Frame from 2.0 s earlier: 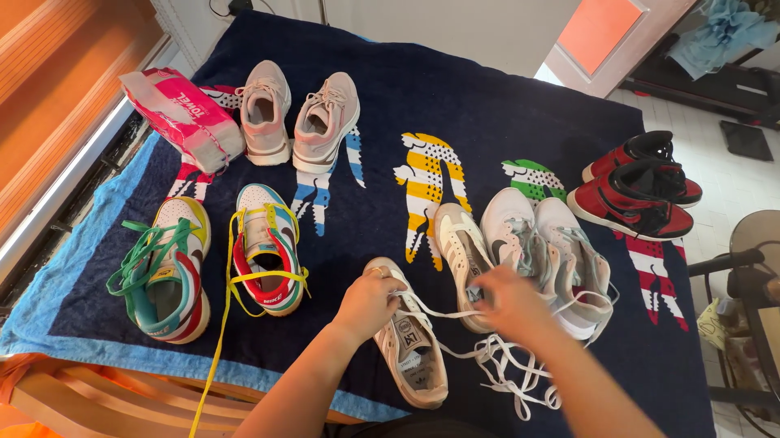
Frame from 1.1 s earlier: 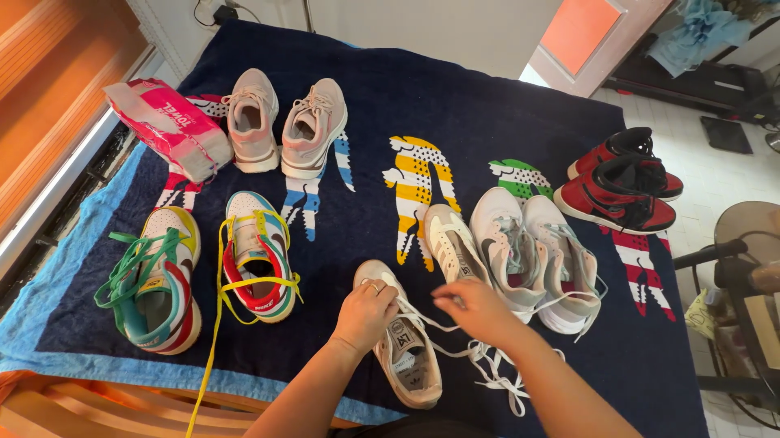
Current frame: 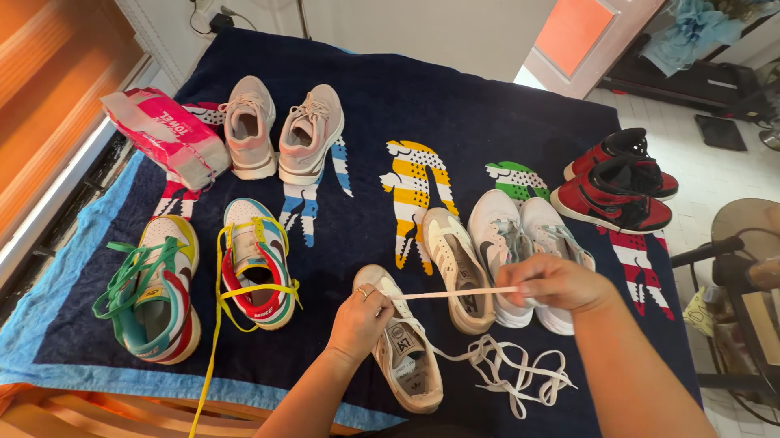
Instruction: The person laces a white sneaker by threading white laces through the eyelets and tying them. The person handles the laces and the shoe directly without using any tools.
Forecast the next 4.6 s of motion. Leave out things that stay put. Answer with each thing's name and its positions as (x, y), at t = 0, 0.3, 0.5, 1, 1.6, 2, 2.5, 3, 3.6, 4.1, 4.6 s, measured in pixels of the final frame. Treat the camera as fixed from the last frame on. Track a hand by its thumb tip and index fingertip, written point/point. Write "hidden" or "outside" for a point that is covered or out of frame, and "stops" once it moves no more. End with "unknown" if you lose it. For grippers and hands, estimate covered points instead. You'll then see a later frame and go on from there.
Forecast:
white shoelace: (451, 293) (518, 287) (557, 278) (493, 294) (455, 314) (457, 323) (439, 282) (379, 246) (388, 284) (389, 289) (391, 290)
left hand: (390, 306)/(385, 305) (388, 304)/(381, 303) (387, 304)/(380, 302) (379, 296)/(372, 294) (395, 306)/(389, 309) (393, 295)/(396, 279) (388, 246)/(384, 242) (329, 212)/(328, 208) (392, 308)/(391, 308) (398, 311)/(396, 305) (399, 310)/(396, 301)
right hand: (523, 289)/(522, 304) (684, 283)/(675, 303) (771, 267)/(752, 286) (647, 231)/(647, 239) (507, 196)/(499, 193) (473, 250)/(462, 248) (542, 230)/(528, 223) (457, 268)/(460, 270) (412, 278)/(405, 285) (412, 283)/(401, 283) (402, 289)/(396, 282)

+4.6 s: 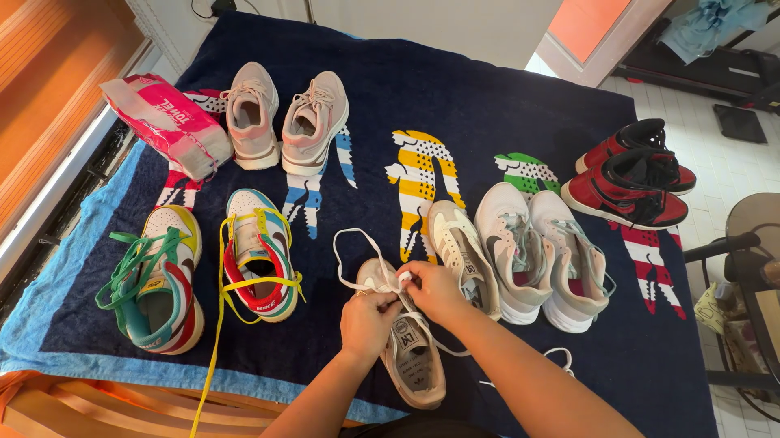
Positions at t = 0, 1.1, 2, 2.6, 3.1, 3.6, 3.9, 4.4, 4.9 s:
white shoelace: (392, 283) (389, 293) (372, 322) (383, 305) (386, 302) (389, 298) (389, 300) (374, 328) (370, 332)
left hand: (400, 304)/(397, 294) (387, 332)/(381, 336) (331, 322)/(326, 322) (360, 267)/(357, 269) (378, 268)/(365, 267) (373, 307)/(363, 303) (383, 318)/(378, 326) (300, 411)/(290, 420) (324, 381)/(300, 392)
right hand: (403, 282)/(398, 275) (409, 302)/(420, 268) (392, 277)/(402, 282) (393, 274)/(399, 276) (401, 268)/(405, 266) (411, 300)/(428, 298) (404, 307)/(418, 305) (409, 303)/(419, 297) (396, 302)/(400, 290)

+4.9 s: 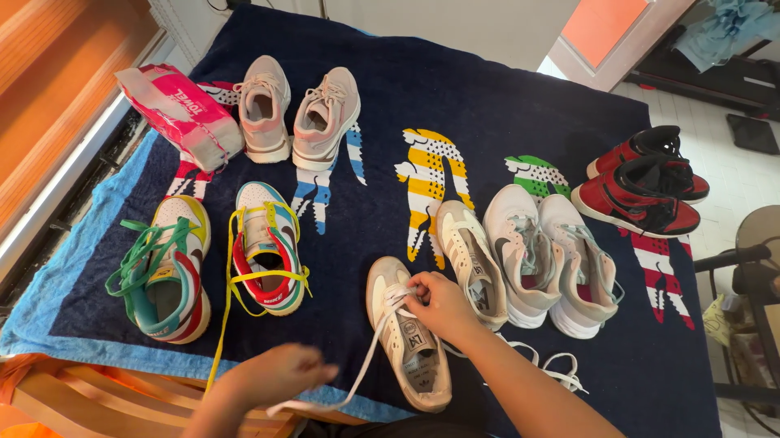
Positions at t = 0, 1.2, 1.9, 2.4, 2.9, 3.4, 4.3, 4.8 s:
white and beige sneaker: (408, 335) (412, 325) (414, 313) stops
white shoelace: (379, 328) (404, 293) (411, 289) (411, 287) (411, 287) (404, 287) (466, 250) (508, 233)
left hand: (332, 375)/(308, 385) (401, 303)/(390, 304) (402, 297)/(394, 299) (402, 286)/(401, 294) (405, 282)/(407, 287) (392, 276)/(394, 278) (427, 261)/(426, 254) (400, 230)/(401, 225)
right hand: (406, 300)/(410, 288) (419, 300)/(425, 298) (431, 289)/(436, 290) (423, 293)/(435, 293) (420, 301)/(435, 296) (424, 305)/(435, 321) (539, 245)/(519, 262) (689, 254)/(674, 271)

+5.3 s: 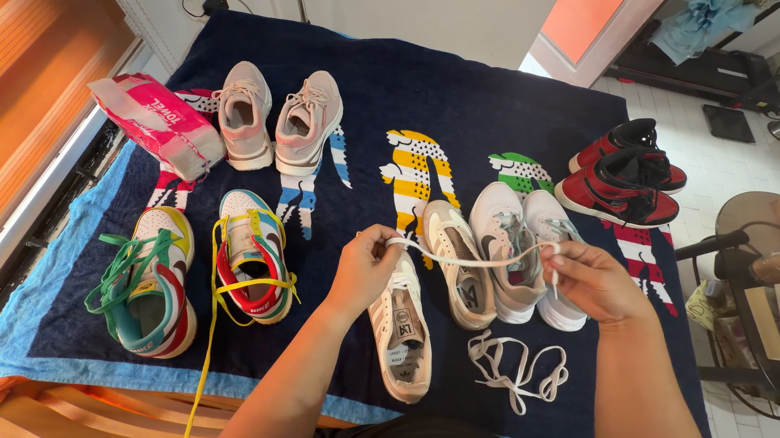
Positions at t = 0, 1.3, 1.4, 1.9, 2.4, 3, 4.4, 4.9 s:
white and beige sneaker: (399, 325) (399, 325) (401, 325) (404, 325) (404, 325) (402, 324) (408, 304) (409, 299)
white shoelace: (469, 263) (427, 278) (417, 283) (405, 284) (408, 285) (405, 281) (367, 307) (373, 299)
left hand: (399, 245)/(399, 243) (418, 275)/(414, 273) (406, 298)/(405, 301) (412, 300)/(411, 297) (414, 300)/(415, 294) (412, 299)/(410, 295) (223, 394)/(219, 393) (256, 386)/(242, 378)
right hand: (556, 259)/(541, 252) (438, 294)/(437, 287) (435, 289)/(436, 283) (427, 281)/(428, 274) (425, 282)/(425, 274) (419, 288)/(422, 276) (427, 282)/(440, 262) (423, 281)/(434, 262)

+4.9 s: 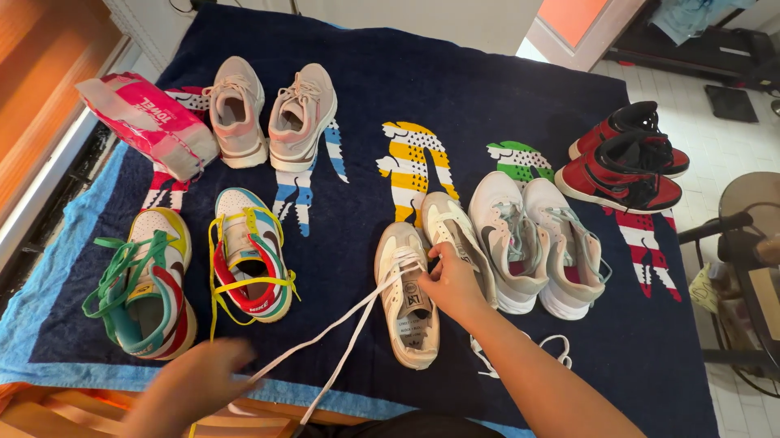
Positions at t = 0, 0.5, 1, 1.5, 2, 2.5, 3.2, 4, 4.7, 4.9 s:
white shoelace: (372, 296) (410, 267) (416, 272) (414, 270) (415, 273) (419, 270) (419, 267) (423, 274) (414, 279) (415, 282)
left hand: (255, 385)/(240, 377) (401, 268)/(397, 263) (402, 270)/(397, 276) (410, 280)/(401, 268) (415, 288)/(414, 282) (418, 279)/(421, 273) (423, 282)/(421, 281) (419, 297)/(416, 296) (400, 275)/(398, 272) (400, 280)/(397, 275)
right hand: (422, 277)/(433, 258) (425, 275)/(427, 266) (433, 284)/(435, 267) (433, 283)/(437, 270) stops

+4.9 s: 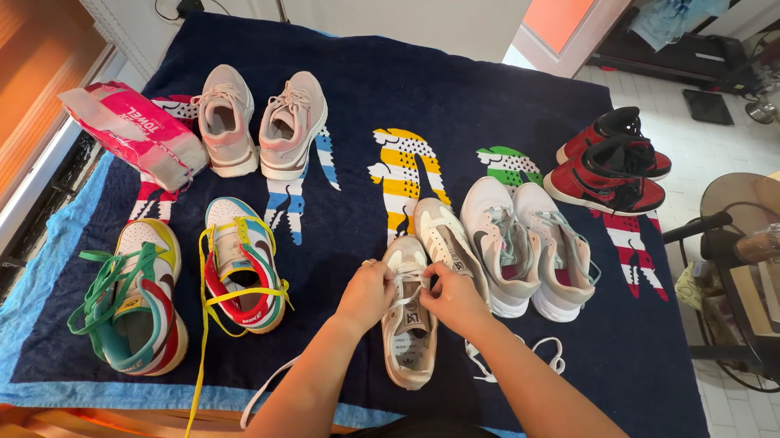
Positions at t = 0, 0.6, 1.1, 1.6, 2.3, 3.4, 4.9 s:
white and beige sneaker: (408, 313) (374, 334) (370, 336) (369, 338) (384, 360) stops
white shoelace: (407, 286) (388, 309) (387, 309) (385, 306) (375, 275) (411, 320) (420, 262)
left hand: (392, 285)/(389, 280) (377, 296)/(373, 294) (380, 308)/(379, 309) (391, 301)/(392, 310) (286, 242)/(287, 261) (430, 281)/(430, 298) (418, 268)/(405, 213)
right hand: (421, 294)/(427, 277) (400, 328)/(409, 310) (392, 335)/(390, 298) (385, 334)/(385, 311) (446, 295)/(441, 316) (450, 320)/(426, 278) (420, 246)/(418, 227)

